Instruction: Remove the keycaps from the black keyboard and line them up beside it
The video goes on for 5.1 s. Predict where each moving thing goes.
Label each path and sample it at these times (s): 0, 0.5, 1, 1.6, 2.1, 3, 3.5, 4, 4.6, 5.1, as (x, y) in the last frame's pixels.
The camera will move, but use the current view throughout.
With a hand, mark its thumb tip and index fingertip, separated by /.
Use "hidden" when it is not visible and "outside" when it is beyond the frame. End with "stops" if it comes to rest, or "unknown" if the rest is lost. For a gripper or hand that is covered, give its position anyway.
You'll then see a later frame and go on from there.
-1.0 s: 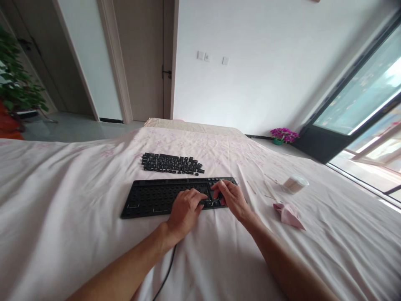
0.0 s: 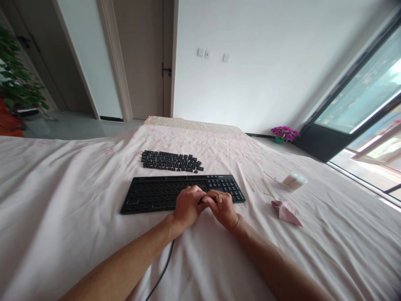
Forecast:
wire keycap puller: (217, 197) (219, 189) (221, 187) (224, 189) (217, 189) (218, 195) (222, 185) (219, 196) (219, 196) (210, 179)
left hand: (209, 200)/(206, 200) (211, 201)/(208, 199) (211, 201)/(209, 198) (208, 204)/(210, 192) (209, 201)/(208, 200) (209, 201)/(206, 203) (211, 201)/(210, 200) (207, 193)/(206, 187) (201, 192)/(199, 182) (197, 189)/(196, 178)
right hand: (203, 196)/(204, 202) (217, 179)/(212, 195) (224, 178)/(218, 194) (224, 179)/(218, 197) (206, 188)/(207, 199) (211, 190)/(209, 201) (221, 178)/(216, 195) (216, 187)/(209, 197) (213, 186)/(205, 183) (207, 183)/(207, 184)

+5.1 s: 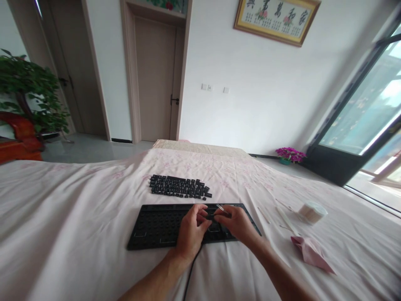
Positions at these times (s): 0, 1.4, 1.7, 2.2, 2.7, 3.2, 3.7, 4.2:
wire keycap puller: (221, 210) hidden hidden (254, 205) (251, 202) (235, 190) (232, 192) (229, 197)
black keycap: (211, 217) (207, 180) (207, 189) stops
left hand: (207, 222)/(206, 208) (200, 223)/(206, 221) (201, 220)/(205, 215) (168, 204)/(166, 201) (161, 206)/(162, 205) (200, 201)/(201, 202) (209, 206)/(208, 199) (203, 205)/(210, 204)
right hand: (217, 215)/(217, 215) (209, 181)/(208, 181) (229, 185)/(230, 188) (245, 205)/(248, 214) (248, 199)/(246, 209) (231, 184)/(226, 182) (226, 189)/(225, 184) (231, 188)/(224, 189)

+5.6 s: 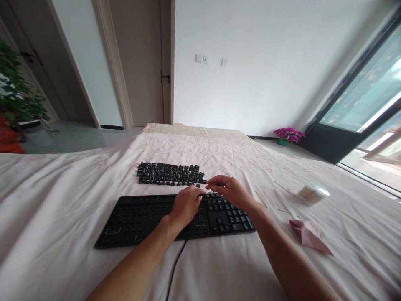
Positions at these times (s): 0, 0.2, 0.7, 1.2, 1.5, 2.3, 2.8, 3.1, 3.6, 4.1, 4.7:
wire keycap puller: (217, 186) (217, 186) (217, 187) (218, 188) (219, 185) (223, 188) (220, 197) (215, 188) (224, 176) (223, 178) (222, 180)
black keycap: hidden hidden hidden hidden hidden hidden (206, 188) (204, 183) (215, 181) (216, 174) (216, 174)
left hand: (200, 197)/(206, 194) (200, 197)/(206, 194) (199, 197)/(205, 194) (200, 197)/(205, 195) (200, 197)/(207, 193) (212, 196)/(210, 197) (204, 192)/(208, 185) (205, 191)/(203, 177) (206, 194)/(206, 179) (205, 196)/(211, 189) (205, 195)/(211, 189)
right hand: (211, 187)/(208, 184) (212, 187)/(208, 187) (209, 190)/(204, 191) (208, 191)/(203, 192) (210, 187)/(206, 187) (216, 183)/(210, 193) (212, 190)/(202, 185) (208, 184)/(206, 185) (217, 179)/(215, 179) (218, 173)/(217, 172) (222, 170)/(212, 175)

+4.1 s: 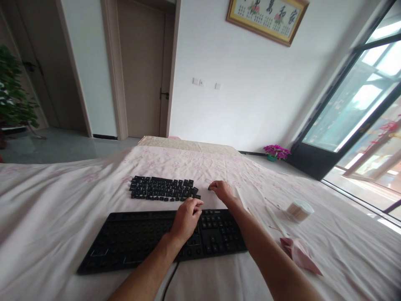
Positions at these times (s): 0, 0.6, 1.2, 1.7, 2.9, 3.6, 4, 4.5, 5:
black keyboard: (167, 238) (167, 238) (167, 238) (167, 238) (167, 238) (169, 238) (118, 267) (89, 292) (89, 292)
wire keycap puller: (216, 194) (215, 196) (216, 202) (213, 204) (219, 191) (215, 203) (212, 212) (184, 218) (171, 223)
left hand: (198, 212)/(204, 205) (199, 211)/(204, 205) (199, 212)/(205, 208) (205, 213)/(205, 213) (199, 202)/(197, 191) (170, 208)/(165, 215) (129, 225)/(121, 237) (141, 222)/(147, 219) (166, 225)/(165, 229)
right hand: (212, 188)/(210, 188) (215, 186)/(206, 191) (207, 199)/(203, 209) (207, 201)/(202, 208) (213, 192)/(212, 192) (218, 188)/(217, 190) (209, 198)/(206, 208) (179, 209)/(175, 205) (166, 224)/(159, 222)

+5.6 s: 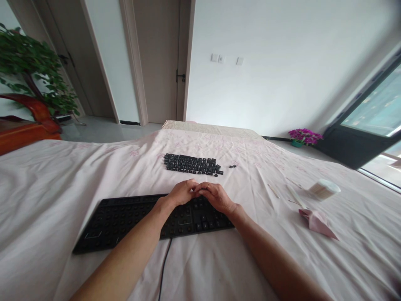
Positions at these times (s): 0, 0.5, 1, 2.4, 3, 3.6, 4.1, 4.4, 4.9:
wire keycap puller: (206, 191) (209, 184) (208, 187) (210, 183) (213, 184) hidden hidden hidden hidden
black keycap: hidden hidden hidden (203, 183) (206, 184) (243, 169) (239, 168) hidden hidden
left hand: (201, 193)/(198, 195) (201, 191)/(199, 196) (204, 193)/(201, 195) (203, 185)/(201, 174) (204, 186)/(203, 176) (204, 188)/(207, 185) (204, 189)/(208, 188) stops
right hand: (201, 189)/(196, 191) (204, 187)/(199, 190) (205, 187)/(201, 191) (205, 184)/(204, 184) (207, 184)/(206, 184) (245, 169)/(243, 169) (242, 166)/(240, 166) (238, 165)/(237, 165) (235, 168)/(235, 164)

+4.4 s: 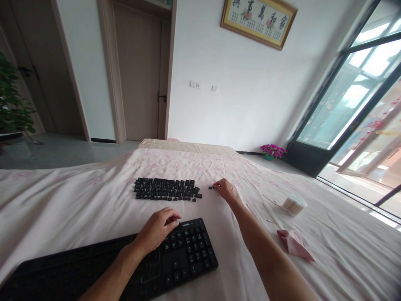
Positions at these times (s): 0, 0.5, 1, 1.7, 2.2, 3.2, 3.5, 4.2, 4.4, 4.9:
black keycap: (214, 186) (214, 187) hidden hidden (211, 194) stops
right hand: (216, 185)/(215, 185) (213, 189)/(213, 184) (209, 188)/(208, 187) (213, 189)/(212, 188) (212, 188)/(211, 188) (210, 192)/(208, 191) (210, 195)/(207, 193) (214, 189)/(213, 192) (216, 193)/(213, 192) (215, 195)/(213, 194)

